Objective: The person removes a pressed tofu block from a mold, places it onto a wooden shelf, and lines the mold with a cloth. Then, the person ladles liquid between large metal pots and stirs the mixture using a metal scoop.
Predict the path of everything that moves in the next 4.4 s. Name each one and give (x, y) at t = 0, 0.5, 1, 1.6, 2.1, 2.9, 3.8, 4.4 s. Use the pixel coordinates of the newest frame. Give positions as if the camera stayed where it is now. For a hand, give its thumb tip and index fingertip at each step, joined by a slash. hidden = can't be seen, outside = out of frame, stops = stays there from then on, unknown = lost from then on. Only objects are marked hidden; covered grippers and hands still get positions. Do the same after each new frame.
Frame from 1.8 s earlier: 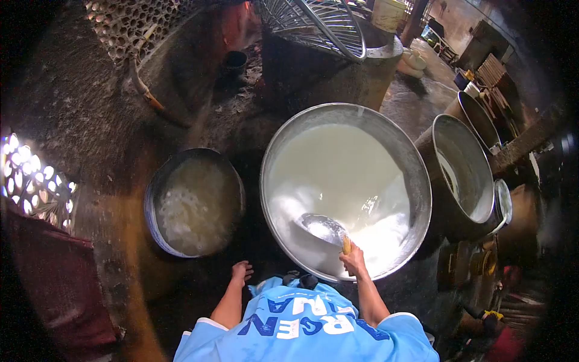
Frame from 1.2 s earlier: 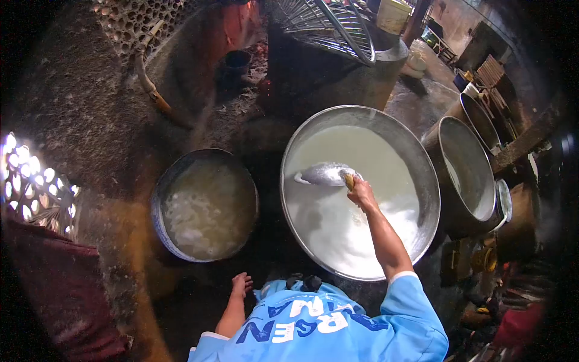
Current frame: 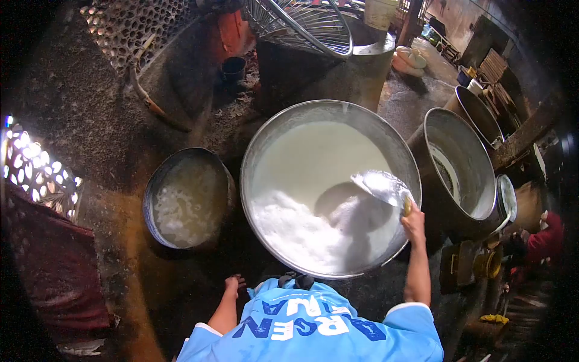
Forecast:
metal scoop with wooden handle: (382, 187) (336, 212) (287, 219) (288, 180) (332, 228) (368, 194) (292, 252) (339, 329)
left hand: (237, 277)/(240, 274) (232, 272)/(235, 270) (223, 254)/(227, 253) (213, 268)/(216, 267) (226, 257)/(229, 256) (231, 289)/(233, 288) (212, 259)/(216, 259) (213, 266)/(216, 267)
right hand: (406, 217)/(408, 200) (356, 234)/(359, 228) (314, 249)/(317, 238) (315, 192)/(315, 184) (351, 244)/(354, 236) (390, 216)/(391, 209) (321, 275)/(324, 267) outside/(389, 341)

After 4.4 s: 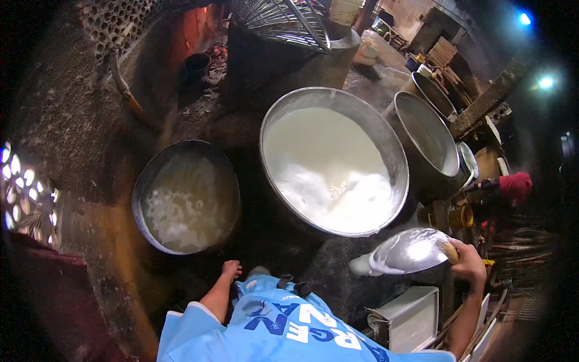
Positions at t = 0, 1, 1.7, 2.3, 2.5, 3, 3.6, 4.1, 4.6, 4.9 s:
metal scoop with wooden handle: (412, 252) (193, 157) (177, 205) (250, 163) (303, 158) (346, 172) (290, 144) (186, 157) (187, 210) (181, 199)
left hand: (238, 262)/(240, 262) (199, 326)/(202, 326) (213, 335)/(218, 334) (210, 300)/(212, 298) (217, 286)/(219, 286) (216, 270)/(217, 271) (211, 279)/(212, 279) (197, 311)/(199, 309) (207, 337)/(211, 337) (203, 324)/(206, 322)
right hand: (453, 264)/(451, 240) (219, 166)/(225, 169) (196, 234)/(199, 235) (288, 197)/(291, 196) (333, 195)/(337, 194) (347, 205)/(349, 203) (295, 188)/(302, 191) (212, 164)/(217, 159) (210, 232)/(212, 234) (211, 225)/(212, 224)

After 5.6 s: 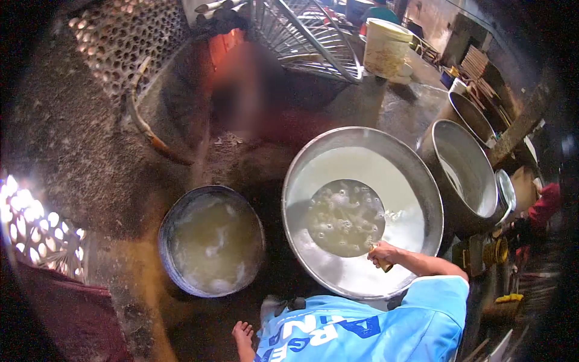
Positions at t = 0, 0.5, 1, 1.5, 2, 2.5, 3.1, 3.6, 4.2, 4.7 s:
metal scoop with wooden handle: (346, 218) (371, 224) (337, 209) (213, 199) (219, 250) (217, 240) (346, 218) (369, 218) (410, 216) (337, 182)
left hand: (238, 323)/(241, 322) (233, 317)/(234, 317) (227, 322)/(228, 321) (211, 346)/(213, 344) outside (216, 353)/(219, 352) (239, 325)/(241, 323) (243, 307)/(243, 307) (252, 291)/(252, 290) (252, 292)/(253, 289)
right hand: (369, 257)/(371, 257) (362, 261)/(364, 260) (322, 244)/(324, 247) (239, 214)/(242, 212) (238, 274)/(241, 276) (246, 271)/(248, 272) (368, 257)/(371, 256) (366, 256)/(368, 255) (418, 249)/(421, 247) (370, 197)/(369, 193)

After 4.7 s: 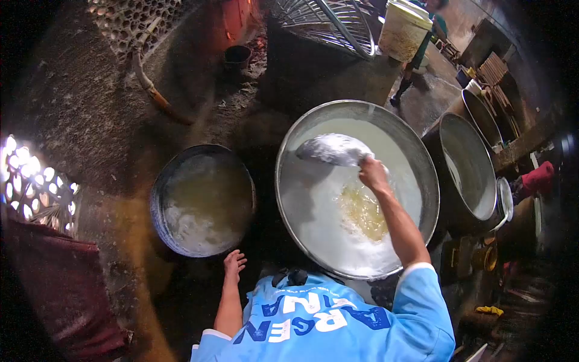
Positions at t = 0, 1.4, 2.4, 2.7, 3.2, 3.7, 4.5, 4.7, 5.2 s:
metal scoop with wooden handle: (335, 150) (411, 231) (355, 218) (329, 222) (320, 159) (341, 207) (416, 212) (410, 192) (362, 217)
left hand: (236, 254)/(238, 252) (267, 270)/(269, 267) (257, 268)/(259, 266) (247, 258)/(249, 257) (234, 271)/(236, 270) (239, 266)/(241, 265) (263, 286)/(265, 283) (264, 290)/(265, 288) (259, 281)/(260, 278)
right hand: (367, 170)/(366, 166) (441, 243)/(440, 240) (376, 237)/(376, 238) (358, 247)/(362, 245) (347, 180)/(348, 173) (362, 218)/(363, 215) (444, 229)/(444, 225) (430, 214)/(430, 211) (384, 236)/(383, 237)

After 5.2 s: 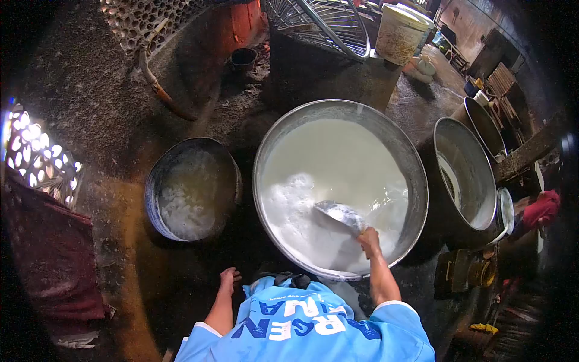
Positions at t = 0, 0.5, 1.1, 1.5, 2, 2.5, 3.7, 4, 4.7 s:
metal scoop with wooden handle: (341, 215) (304, 208) (301, 186) (337, 225) (386, 234) (369, 202) (297, 162) (311, 197) (373, 242)
left hand: (234, 269)/(235, 267) (225, 246)/(228, 245) (215, 267)/(218, 267) (228, 249)/(231, 248) (241, 270)/(245, 268) (241, 278)/(243, 276) (219, 255)/(221, 255) (220, 265)/(222, 264) (246, 259)/(248, 256)
right hand: (362, 237)/(362, 238) (333, 237)/(337, 234) (328, 197)/(329, 196) (356, 234)/(359, 236) (417, 248)/(419, 244) (392, 224)/(393, 224) (326, 180)/(327, 179) (337, 209)/(338, 209) (406, 256)/(407, 251)

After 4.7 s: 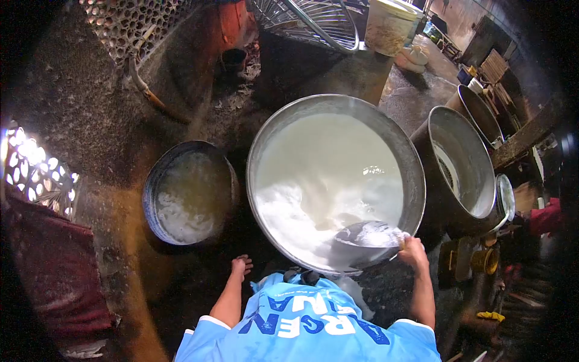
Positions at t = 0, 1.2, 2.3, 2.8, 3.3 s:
metal scoop with wooden handle: (371, 235) (309, 221) (325, 210) (365, 238) (379, 189)
left hand: (245, 259)/(247, 256) (233, 255)/(236, 253) (220, 259)/(223, 259) (240, 256)/(243, 253) (242, 276)/(244, 274)
right hand: (405, 248)/(406, 243) (335, 245)/(338, 246) (346, 220)/(347, 218) (398, 251)/(399, 246) (401, 210)/(403, 208)

